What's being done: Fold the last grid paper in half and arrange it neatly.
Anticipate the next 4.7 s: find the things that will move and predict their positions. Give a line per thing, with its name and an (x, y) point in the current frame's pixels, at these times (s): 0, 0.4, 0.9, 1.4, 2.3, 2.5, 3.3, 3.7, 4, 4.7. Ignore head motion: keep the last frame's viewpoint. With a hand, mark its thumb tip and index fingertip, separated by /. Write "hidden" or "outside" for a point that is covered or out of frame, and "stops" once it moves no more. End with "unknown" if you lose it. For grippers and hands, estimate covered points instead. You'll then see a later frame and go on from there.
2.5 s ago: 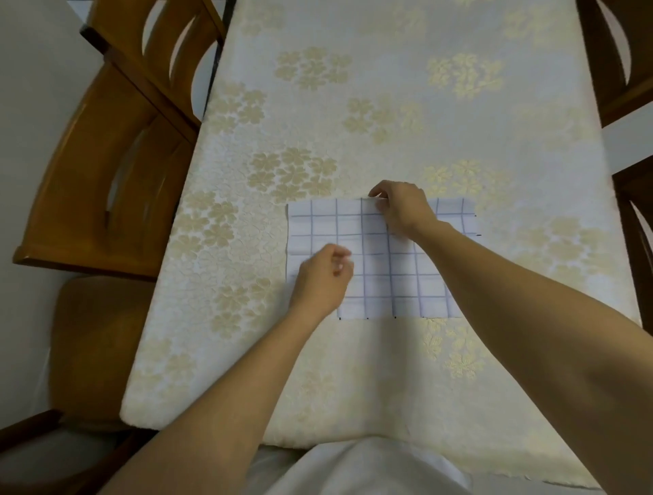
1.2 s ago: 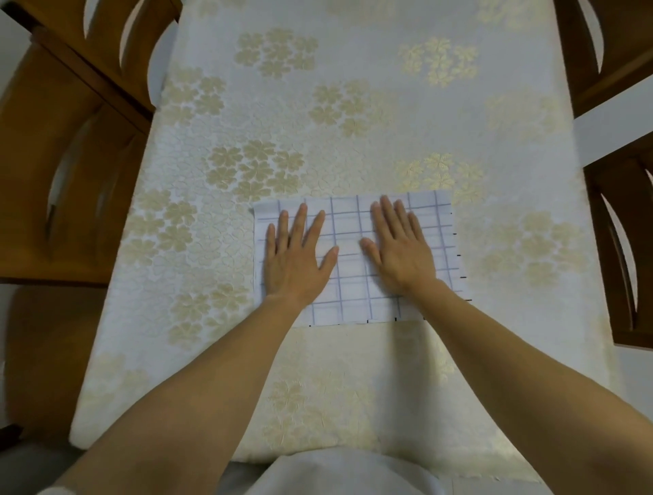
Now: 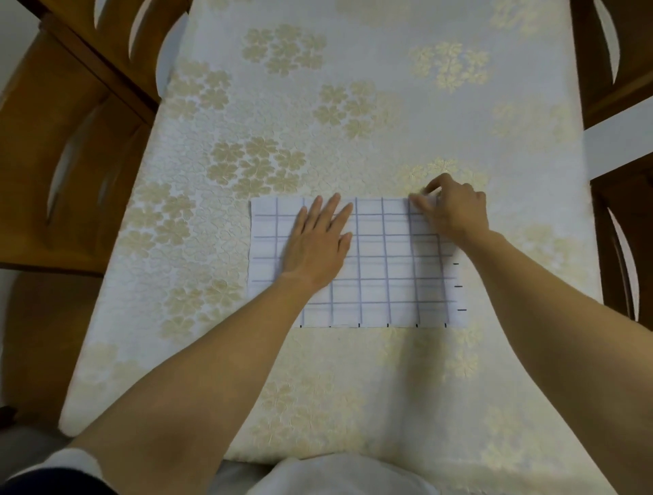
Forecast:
white grid paper: (356, 262) (356, 262) (357, 259) (345, 259) (297, 260) (294, 259) (293, 263) (294, 267) (306, 267) (338, 270)
left hand: (345, 231)/(343, 199) (347, 233)/(342, 200) (346, 233)/(339, 198) (346, 232)/(337, 198) (264, 204)/(262, 193) (260, 209)/(252, 181) (334, 223)/(338, 190) (343, 219)/(331, 205) (342, 202)/(329, 203) (317, 222)/(311, 191)
right hand: (413, 194)/(430, 195) (439, 231)/(459, 249) (438, 246)/(439, 260) (357, 231)/(357, 266) (313, 259)/(327, 228) (311, 260)/(329, 226) (332, 287)/(356, 258) (344, 248)/(348, 262) (348, 243)/(356, 251) (357, 218)/(367, 194)

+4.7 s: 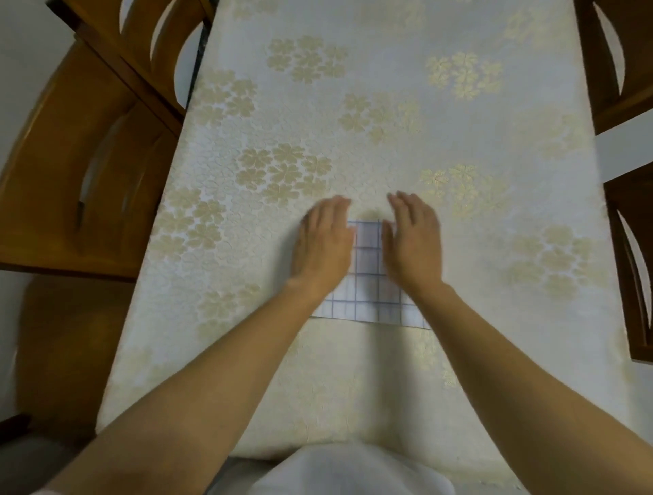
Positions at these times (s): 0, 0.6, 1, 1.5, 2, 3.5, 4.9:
white grid paper: (366, 272) (366, 272) (366, 272) (373, 273) (372, 271) (337, 269) (372, 282)
left hand: (350, 226)/(343, 196) (343, 247)/(333, 210) (366, 260)/(364, 227) (366, 260)/(362, 224) (365, 257)/(360, 223) (329, 226)/(321, 216) (359, 241)/(356, 237)
right hand: (388, 222)/(397, 198) (404, 249)/(429, 221) (421, 238)/(451, 232) (419, 264)/(437, 280) (420, 255)/(419, 275) (368, 271)/(369, 249) (389, 257)/(395, 251)

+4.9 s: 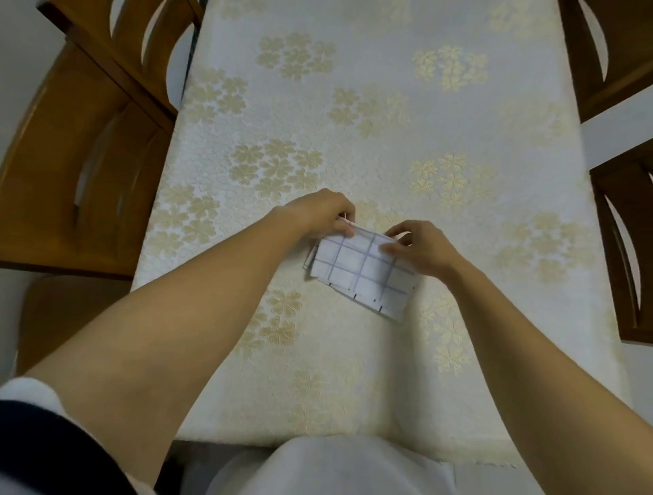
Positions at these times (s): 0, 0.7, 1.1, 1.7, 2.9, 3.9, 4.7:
left hand: (352, 230)/(349, 227) (354, 229)/(356, 206) (355, 249)/(348, 215) (353, 233)/(356, 196) (351, 248)/(348, 214) (329, 249)/(323, 214) (340, 237)/(331, 237)
right hand: (381, 245)/(387, 240) (378, 235)/(387, 214) (365, 253)/(375, 226) (384, 227)/(399, 196) (361, 258)/(370, 229) (393, 258)/(409, 228) (395, 251)/(405, 253)

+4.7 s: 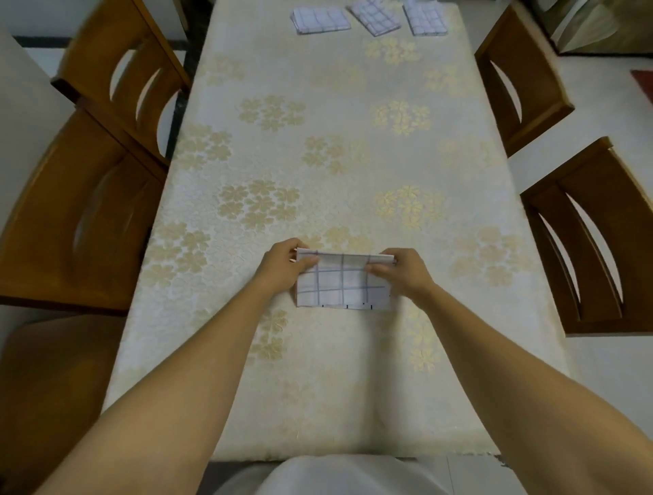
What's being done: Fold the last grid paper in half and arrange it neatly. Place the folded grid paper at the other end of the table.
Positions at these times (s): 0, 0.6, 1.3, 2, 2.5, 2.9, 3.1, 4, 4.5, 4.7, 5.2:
white grid paper: (345, 280) (386, 273) (606, 363) outside outside outside outside outside outside outside outside
left hand: (317, 258)/(309, 259) (341, 233)/(338, 254) (538, 322)/(500, 361) outside outside outside outside outside outside outside outside
right hand: (365, 267)/(373, 269) (430, 251)/(441, 280) outside outside outside outside outside outside outside outside outside

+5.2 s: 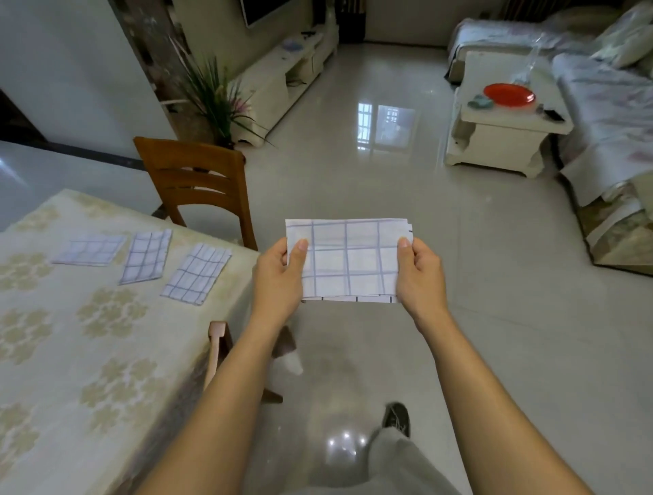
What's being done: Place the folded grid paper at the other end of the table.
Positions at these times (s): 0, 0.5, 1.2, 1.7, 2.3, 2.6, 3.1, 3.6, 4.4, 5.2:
white grid paper: (348, 260) (332, 167) (263, 95) (229, 56) (145, 60) (109, 78) (49, 86) (21, 125) (48, 212) (56, 215)
left hand: (303, 240)/(313, 241) (294, 152)/(298, 160) (233, 84)/(239, 90) (203, 46)/(210, 56) (121, 59)/(130, 68) (87, 78)/(97, 84) (45, 89)/(63, 100) (27, 130)/(46, 129) (70, 214)/(79, 207) (55, 215)/(55, 227)
right hand: (403, 240)/(396, 265) (368, 141)/(365, 156) (284, 70)/(284, 81) (241, 39)/(245, 45) (146, 41)/(149, 46) (106, 64)/(107, 70) (26, 74)/(38, 84) outside/(4, 130) (14, 223)/(18, 219) (47, 219)/(43, 236)

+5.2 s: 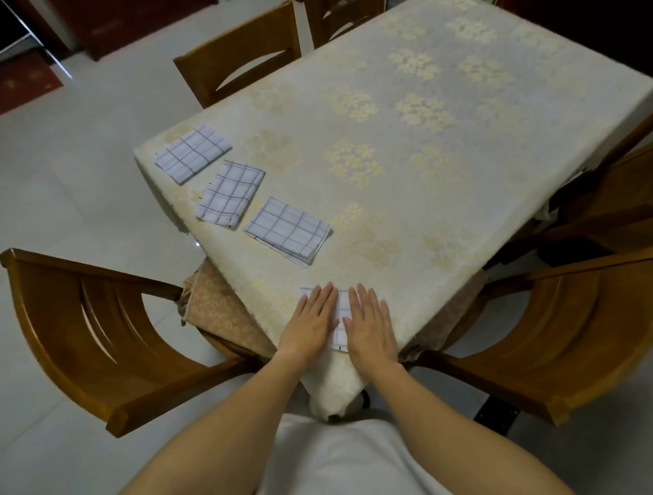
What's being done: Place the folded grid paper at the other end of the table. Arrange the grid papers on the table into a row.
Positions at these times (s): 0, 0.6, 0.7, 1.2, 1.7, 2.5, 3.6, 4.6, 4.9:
left hand: (335, 314)/(332, 286) (303, 304)/(298, 271) (269, 292)/(270, 267) (119, 284)/(118, 292) (46, 236)/(50, 244) (25, 163)/(40, 169) (159, 105)/(169, 112) (246, 178)/(258, 167) (259, 167)/(261, 165)
right hand: (348, 316)/(356, 291) (330, 307)/(344, 282) (302, 295)/(315, 272) (190, 297)/(203, 288) (107, 252)/(117, 249) (77, 210)/(92, 208) (153, 152)/(165, 155) (223, 220)/(226, 230) (219, 212)/(209, 208)

